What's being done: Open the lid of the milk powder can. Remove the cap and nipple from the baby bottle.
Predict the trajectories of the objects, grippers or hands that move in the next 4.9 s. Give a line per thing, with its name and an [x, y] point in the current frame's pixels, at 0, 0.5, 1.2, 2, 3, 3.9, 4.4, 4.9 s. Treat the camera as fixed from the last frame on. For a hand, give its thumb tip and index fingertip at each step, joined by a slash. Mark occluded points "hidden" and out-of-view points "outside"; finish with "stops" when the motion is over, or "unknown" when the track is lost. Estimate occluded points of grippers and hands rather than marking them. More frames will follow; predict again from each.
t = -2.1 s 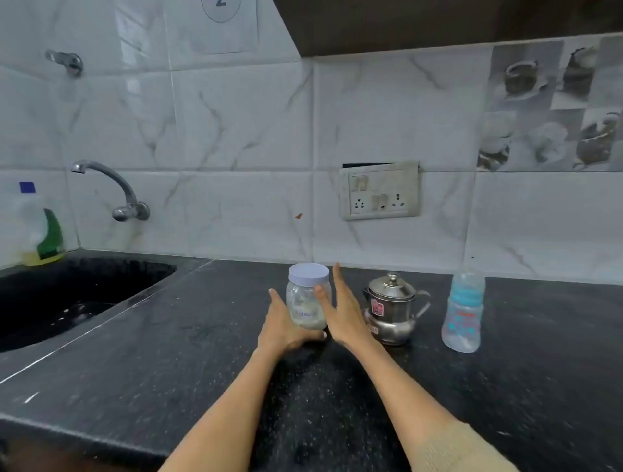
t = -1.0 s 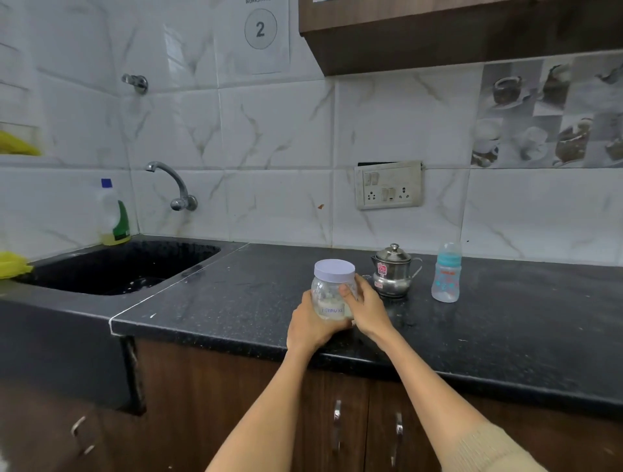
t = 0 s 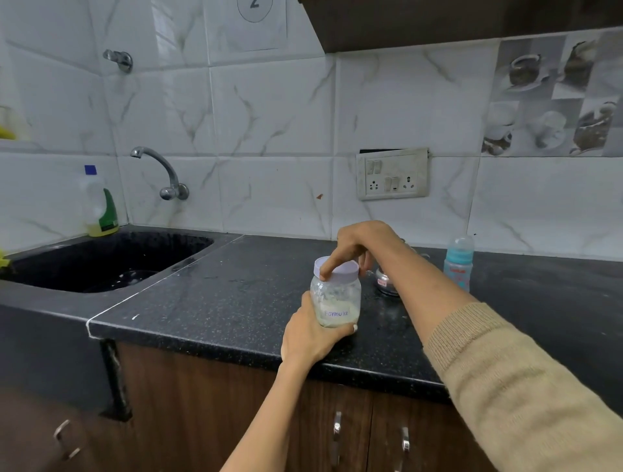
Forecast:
lavender jar lid: [338, 270] [336, 270] [333, 268] [332, 228] hidden hidden [343, 286] hidden
clear printed baby bottle: [458, 276] [458, 276] [458, 276] [458, 276] [458, 276] [458, 276] [454, 276] [423, 304]
clear dome bottle cap: [462, 243] [462, 243] [462, 243] [462, 243] [462, 243] [462, 243] [456, 245] [425, 258]
bottle nipple with blue ring: [459, 255] [459, 255] [459, 255] [459, 255] [459, 255] [459, 255] [455, 256] [425, 274]
left hand: [357, 324]/[319, 291] [365, 319]/[316, 291] [358, 318]/[317, 295] [359, 320]/[317, 297] [360, 319]/[317, 296] [494, 289]/[438, 249] [465, 295]/[448, 274] [433, 324]/[416, 297]
right hand: [322, 279]/[344, 261] [310, 274]/[344, 258] [299, 260]/[316, 239] [328, 235]/[316, 212] [334, 295]/[339, 278] [474, 287]/[494, 266] [446, 282]/[454, 274] [417, 308]/[425, 297]

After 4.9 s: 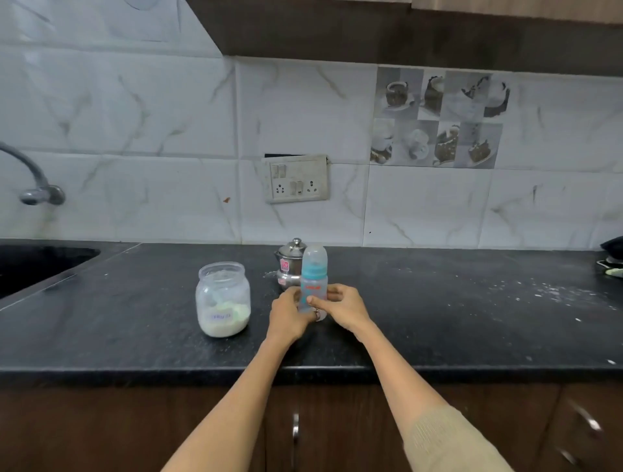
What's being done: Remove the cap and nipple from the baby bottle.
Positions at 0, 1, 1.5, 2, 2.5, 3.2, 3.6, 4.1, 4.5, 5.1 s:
clear printed baby bottle: [313, 297] [305, 305] stops
clear dome bottle cap: [314, 255] [306, 257] [301, 259] [301, 258] [301, 253] [346, 288] [344, 295] stops
bottle nipple with blue ring: [314, 270] [303, 273] stops
left hand: [321, 314]/[308, 291] [316, 278]/[307, 273] [315, 278]/[308, 272] [316, 279]/[308, 274] [316, 279]/[309, 275] [317, 285]/[307, 276] [317, 287]/[306, 276] [322, 294]/[306, 281] [322, 306]/[304, 289] [322, 311]/[301, 291]
right hand: [307, 301]/[317, 290] [288, 267]/[311, 262] [291, 282]/[306, 268] [315, 279]/[289, 269] [316, 269]/[290, 261] [358, 303]/[336, 291] [353, 309]/[334, 297] [285, 256]/[290, 252] [290, 285]/[295, 272] [286, 276]/[296, 267]

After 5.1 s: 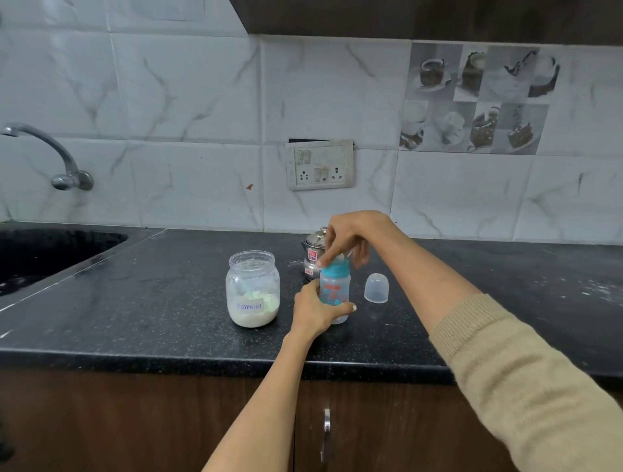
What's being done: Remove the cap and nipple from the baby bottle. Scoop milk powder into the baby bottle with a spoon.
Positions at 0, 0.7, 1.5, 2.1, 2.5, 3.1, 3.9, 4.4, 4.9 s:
clear printed baby bottle: [335, 297] [335, 295] [335, 291] [337, 291] [337, 291] [314, 302] stops
bottle nipple with blue ring: [336, 266] [336, 264] [351, 246] [390, 314] [389, 315] [385, 306] stops
left hand: [354, 304]/[331, 282] [353, 304]/[329, 282] [353, 306]/[331, 284] [354, 309]/[329, 285] [357, 307]/[328, 284] [310, 295]/[264, 266] [278, 311]/[221, 280] [276, 310]/[242, 293] [275, 311]/[242, 289]
right hand: [318, 267]/[327, 258] [348, 270]/[321, 267] [360, 254]/[339, 243] [396, 320]/[374, 310] [394, 321]/[369, 300] [351, 275]/[330, 254] [245, 269]/[244, 264] [245, 266]/[244, 269] [241, 280]/[251, 275]

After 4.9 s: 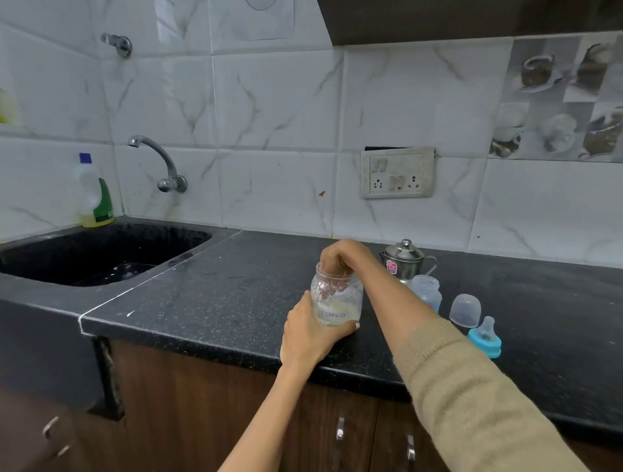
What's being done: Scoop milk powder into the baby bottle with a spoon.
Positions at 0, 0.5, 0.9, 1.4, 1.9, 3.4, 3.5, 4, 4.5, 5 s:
clear printed baby bottle: [426, 292] [426, 292] [426, 292] [426, 292] [426, 292] [426, 292] [426, 292] [426, 292] [426, 292] [424, 305]
small pale green scoop: hidden hidden hidden [336, 274] [350, 267] [342, 271] [343, 271] [355, 260] [433, 261] [441, 271]
left hand: [361, 323]/[325, 297] [359, 324]/[322, 297] [359, 324]/[321, 298] [359, 324]/[323, 302] [361, 325]/[325, 304] [359, 324]/[325, 306] [360, 324]/[326, 307] [378, 305]/[293, 266] [457, 321]/[387, 268] [441, 317]/[412, 300]
right hand: [324, 288]/[332, 282] [336, 290]/[332, 283] [338, 282]/[326, 283] [341, 260]/[339, 259] [368, 259]/[364, 259] [348, 260]/[354, 265] [352, 260]/[356, 265] [374, 254]/[379, 260] [457, 255]/[463, 263] [463, 264]/[469, 270]

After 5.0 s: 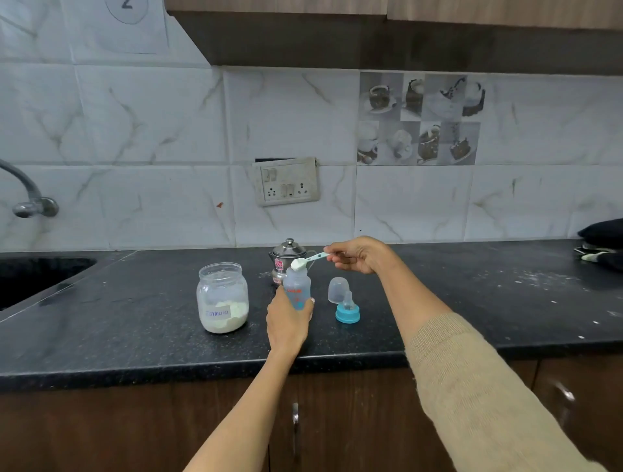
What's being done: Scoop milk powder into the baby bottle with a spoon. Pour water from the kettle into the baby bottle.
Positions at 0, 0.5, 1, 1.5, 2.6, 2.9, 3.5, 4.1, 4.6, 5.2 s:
clear printed baby bottle: [297, 291] [296, 293] [298, 293] [296, 293] [290, 302] [290, 302] [290, 302] [297, 293] stops
small pale green scoop: [308, 260] [305, 266] [304, 267] [306, 266] [224, 272] hidden hidden hidden hidden hidden
left hand: [311, 298]/[290, 289] [311, 299]/[290, 290] [311, 299]/[289, 289] [312, 300]/[289, 288] [244, 317]/[190, 295] [243, 316]/[211, 301] [278, 287]/[213, 264] [319, 301]/[292, 280] [309, 301]/[293, 281] [310, 301]/[292, 278]
right hand: [323, 252]/[327, 256] [318, 258]/[320, 256] [319, 262]/[317, 258] [322, 259]/[322, 261] [226, 261]/[224, 265] [222, 270]/[226, 270] [274, 253]/[272, 255] [328, 259]/[334, 259] [301, 244]/[306, 247] [304, 254]/[305, 253]

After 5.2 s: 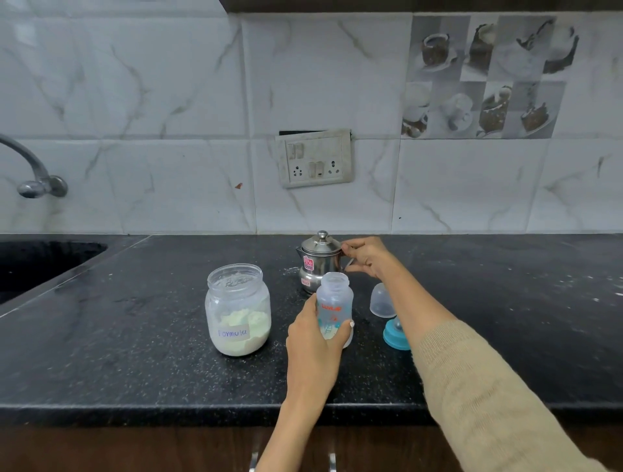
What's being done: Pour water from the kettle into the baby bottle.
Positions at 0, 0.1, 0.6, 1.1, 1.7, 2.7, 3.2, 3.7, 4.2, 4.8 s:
small steel kettle: [320, 261] [321, 261] [347, 247] [387, 275] [380, 287] [384, 279] stops
left hand: [352, 321]/[328, 287] [351, 322]/[329, 289] [344, 318]/[322, 290] [344, 322]/[308, 290] stops
right hand: [340, 251]/[340, 249] [341, 251]/[340, 249] [373, 232]/[372, 231] [415, 246]/[410, 244] [401, 248]/[393, 246] [392, 235]/[387, 233] stops

